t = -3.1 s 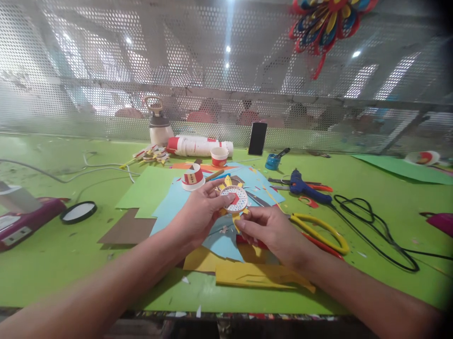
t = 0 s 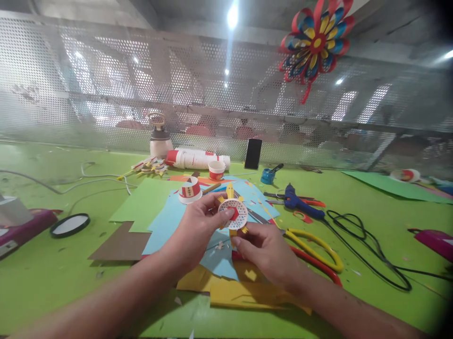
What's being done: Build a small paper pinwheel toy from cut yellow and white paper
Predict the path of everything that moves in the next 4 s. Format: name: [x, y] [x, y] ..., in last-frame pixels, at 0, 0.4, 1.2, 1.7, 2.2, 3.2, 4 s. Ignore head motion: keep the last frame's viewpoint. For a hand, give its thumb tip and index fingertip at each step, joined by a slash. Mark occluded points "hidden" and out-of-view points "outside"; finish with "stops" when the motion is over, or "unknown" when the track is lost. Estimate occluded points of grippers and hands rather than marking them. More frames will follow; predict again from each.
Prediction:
white patterned paper disc with red center: [233, 214] [228, 211] [239, 221] [241, 218] [250, 203] [243, 228] [243, 228]
paper toy body with yellow blades: [231, 218] [228, 216] [232, 225] [234, 220] [234, 214] [227, 217] [241, 236]
left hand: [238, 210]/[236, 196] [235, 207]/[234, 203] [239, 208]/[242, 212] [236, 208]/[250, 210] [228, 201]/[241, 203] [235, 213]/[237, 207] [248, 242]/[247, 209]
right hand: [231, 240]/[240, 250] [233, 236]/[240, 248] [234, 235]/[235, 208] [236, 232]/[239, 206] [250, 215]/[251, 193] [252, 214]/[248, 219] [242, 219]/[245, 223]

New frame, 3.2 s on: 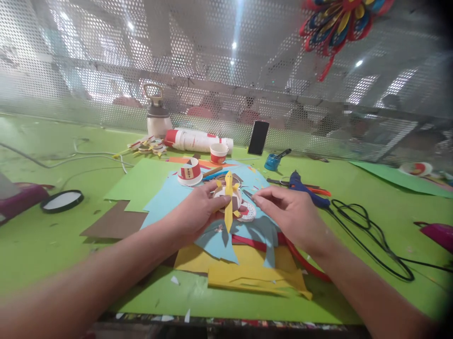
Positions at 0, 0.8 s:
paper toy body with yellow blades: [229, 200] [243, 221]
left hand: [238, 196]/[240, 190] [250, 227]/[250, 193]
right hand: [256, 198]/[251, 203] [245, 203]/[248, 208]

